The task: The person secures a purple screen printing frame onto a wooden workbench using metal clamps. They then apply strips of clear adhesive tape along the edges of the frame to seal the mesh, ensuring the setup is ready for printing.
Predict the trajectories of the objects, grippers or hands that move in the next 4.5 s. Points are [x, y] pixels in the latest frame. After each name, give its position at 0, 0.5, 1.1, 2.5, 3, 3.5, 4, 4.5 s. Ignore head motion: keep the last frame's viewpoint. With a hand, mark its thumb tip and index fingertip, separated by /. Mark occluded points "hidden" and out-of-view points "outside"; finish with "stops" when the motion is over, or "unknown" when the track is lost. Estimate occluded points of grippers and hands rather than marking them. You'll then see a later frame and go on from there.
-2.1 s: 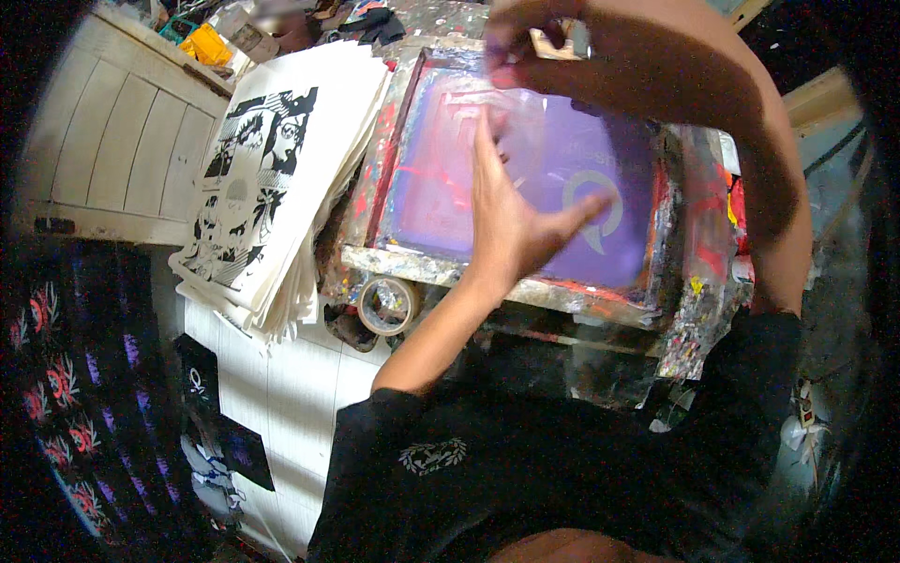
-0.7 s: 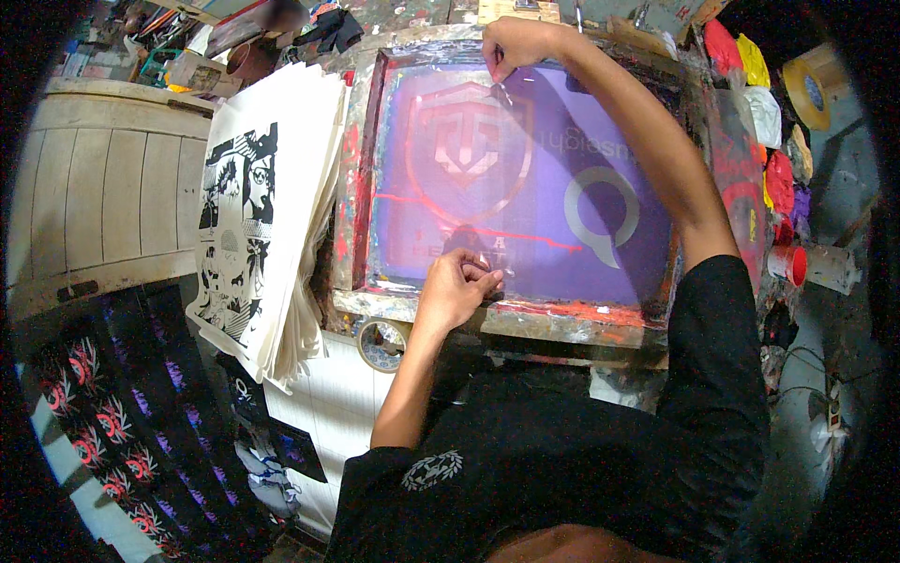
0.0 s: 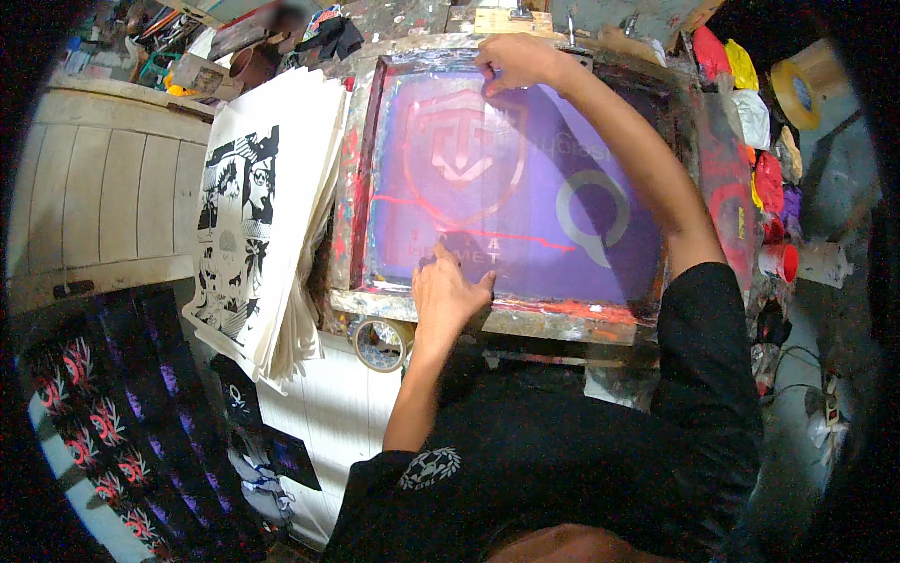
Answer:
roll of clear tape: [380, 345] [380, 345] [380, 345] [356, 377] [272, 455] [315, 546] [369, 375] [383, 376]
strip of clear tape: [495, 180] [490, 180] [490, 200] hidden hidden hidden hidden hidden
strip of clear tape: hidden hidden hidden [445, 214] [576, 480] [615, 555] [571, 423] [648, 368]
left hand: [487, 277]/[449, 258] [475, 271]/[457, 257] [472, 337]/[462, 322] [359, 353]/[356, 344] [342, 520]/[321, 509] outside [408, 380]/[409, 372] [493, 375]/[459, 323]
right hand: [491, 93]/[495, 73] [491, 117]/[469, 95] [497, 144]/[488, 106] [515, 55]/[519, 60] [849, 300]/[847, 291] [803, 322]/[810, 310] [841, 403]/[847, 381] [825, 398]/[835, 376]

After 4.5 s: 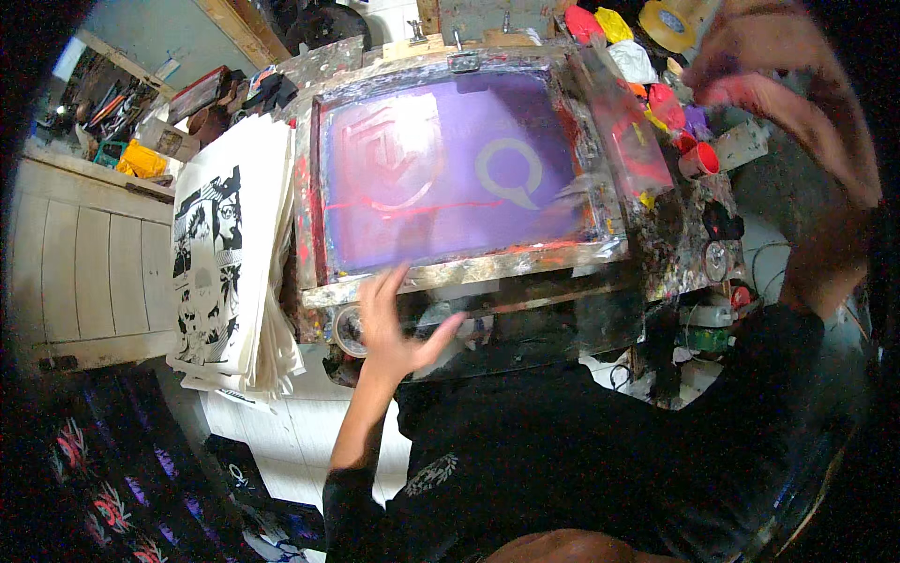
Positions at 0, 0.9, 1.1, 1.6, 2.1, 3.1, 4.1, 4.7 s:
strip of clear tape: [570, 211] [585, 128] [576, 132] [568, 132] [568, 131] [566, 127] [572, 139] [572, 140]
left hand: [458, 311]/[412, 259] [534, 80]/[538, 76] [542, 76]/[541, 69] [548, 72]/[546, 58] [548, 79]/[539, 58] [545, 83]/[546, 53] [555, 106]/[549, 82] [546, 101]/[545, 75]
right hand: [744, 157]/[740, 137] [633, 254]/[640, 249] [598, 243]/[607, 239] [593, 242]/[612, 244] [589, 244]/[614, 242] [591, 243]/[616, 219] [566, 237]/[582, 233] [560, 238]/[583, 230]

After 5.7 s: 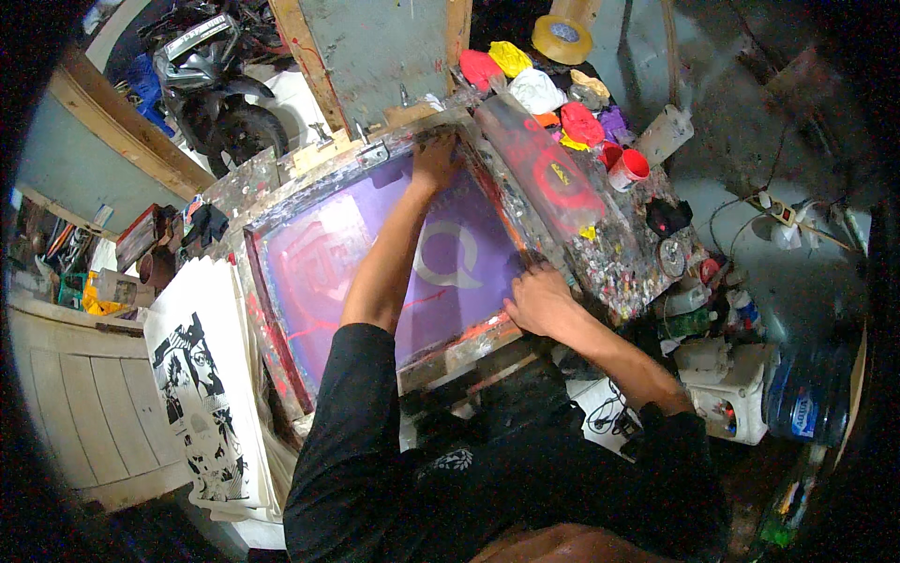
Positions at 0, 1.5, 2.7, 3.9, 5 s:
roll of clear tape: hidden [353, 443] outside [358, 440] [358, 440]
strip of clear tape: [495, 200] [496, 232] [496, 232] hidden hidden
strip of clear tape: hidden hidden [599, 521] [462, 376] [482, 316]
left hand: [467, 158]/[456, 130] [381, 461]/[371, 456] outside [404, 430]/[360, 410] [455, 355]/[429, 332]
right hand: [509, 298]/[526, 292] [388, 434]/[373, 423] [661, 275]/[665, 274] [568, 260]/[524, 258] [529, 291]/[528, 278]

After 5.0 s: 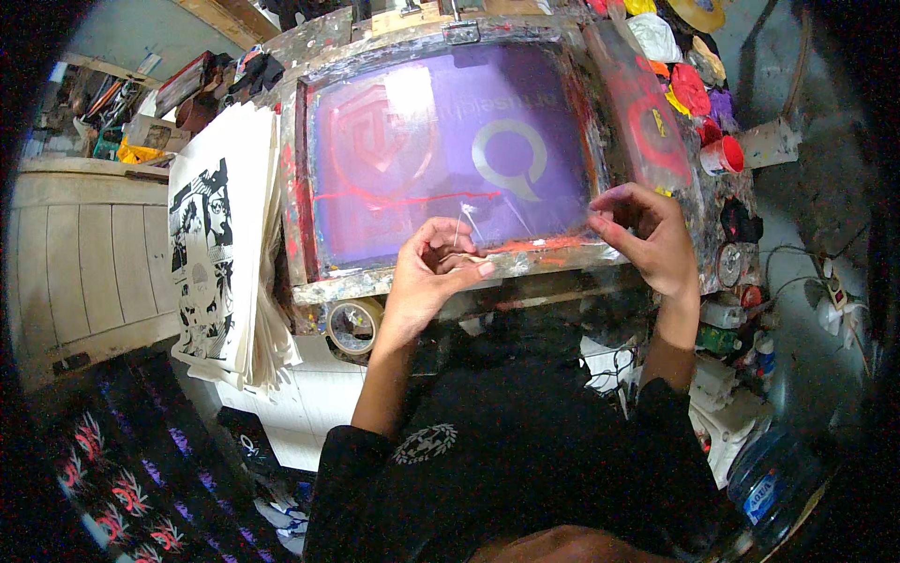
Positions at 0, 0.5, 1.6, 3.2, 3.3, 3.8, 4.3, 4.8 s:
strip of clear tape: [532, 232] [548, 225] [535, 316] [637, 307] [626, 301] [588, 274] [559, 272] [528, 259]
left hand: [488, 264]/[468, 230] [495, 252]/[473, 218] [469, 348]/[472, 298] [567, 358]/[597, 332] [552, 343]/[579, 318] [467, 283]/[473, 264] [445, 267]/[448, 255] [438, 254]/[434, 250]
right hand: [594, 224]/[595, 210] [609, 228]/[610, 217] [600, 302]/[599, 296] [692, 316]/[692, 285] [705, 297]/[712, 261] [709, 225]/[707, 214] [672, 252]/[670, 244] [621, 248]/[619, 244]

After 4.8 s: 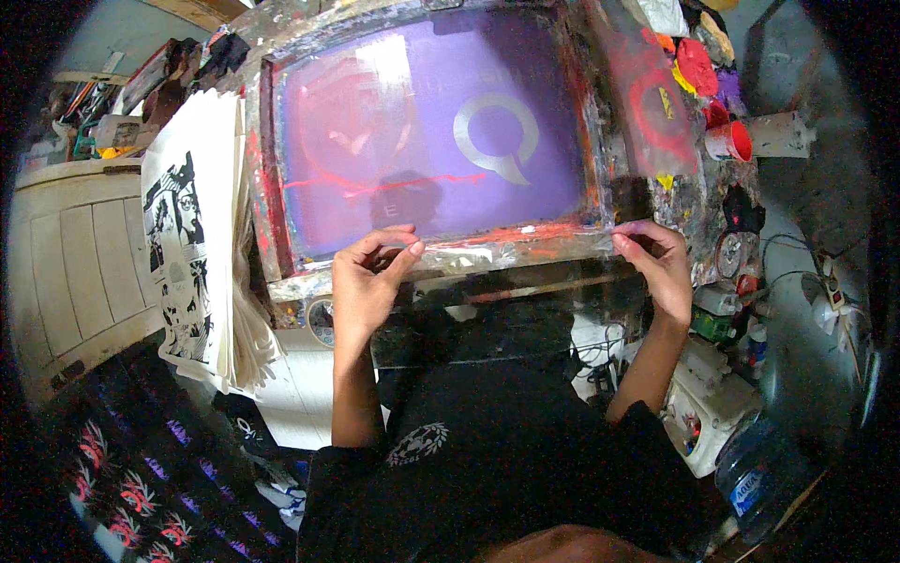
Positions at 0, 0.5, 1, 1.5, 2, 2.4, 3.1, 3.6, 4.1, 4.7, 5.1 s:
strip of clear tape: [516, 251] [515, 235] [511, 238] [511, 239] [508, 237] [514, 234] [523, 237] [519, 235] [511, 235] [512, 234] [524, 231]
left hand: [417, 246]/[413, 240] [419, 235]/[416, 235] [425, 228]/[421, 233] [430, 227]/[420, 237] [424, 234]/[402, 226] [497, 250]/[485, 219] [503, 272]/[497, 234] [478, 276]/[466, 239] [489, 274]/[479, 232] [487, 276]/[479, 207] [460, 258]/[466, 238]
right hand: [618, 240]/[616, 235] [611, 218]/[612, 215] [599, 216]/[606, 213] [597, 215]/[607, 212] [593, 218]/[608, 201] [552, 223]/[557, 210] [540, 270]/[552, 227] [558, 266]/[581, 229] [509, 268]/[529, 225] [516, 259]/[539, 214] [566, 266]/[579, 228]

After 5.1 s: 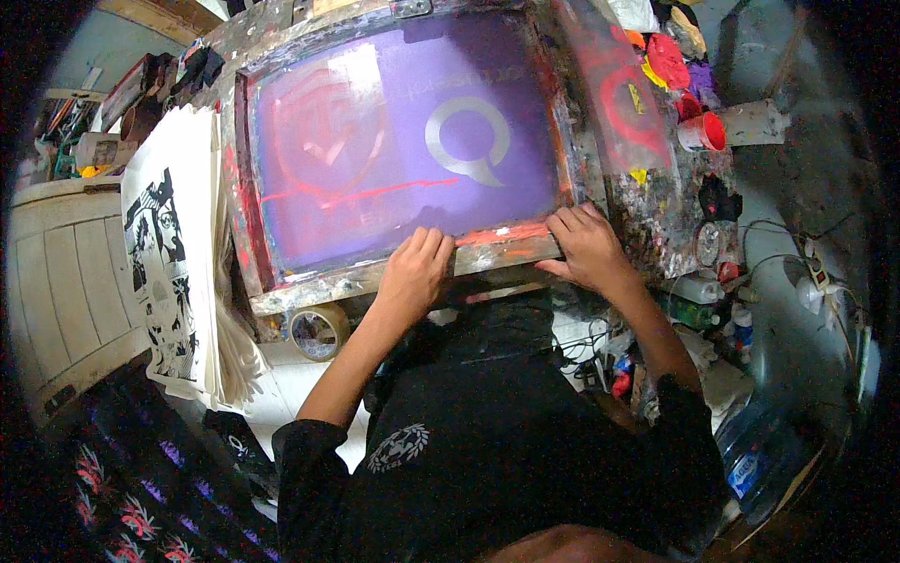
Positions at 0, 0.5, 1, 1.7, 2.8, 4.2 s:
roll of clear tape: [319, 332] [319, 332] [316, 326] [288, 326] [266, 487] [316, 343]
strip of clear tape: hidden hidden hidden [467, 294] [498, 409] [453, 62]
left hand: [438, 264]/[442, 244] [445, 283]/[426, 246] [352, 348]/[333, 336] [325, 327]/[313, 303] [329, 507]/[319, 515] [378, 120]/[383, 109]
right hand: [544, 265]/[555, 227] [522, 258]/[547, 225] [361, 322]/[340, 302] [617, 251]/[623, 242] [671, 237]/[672, 228] [538, 20]/[521, 6]

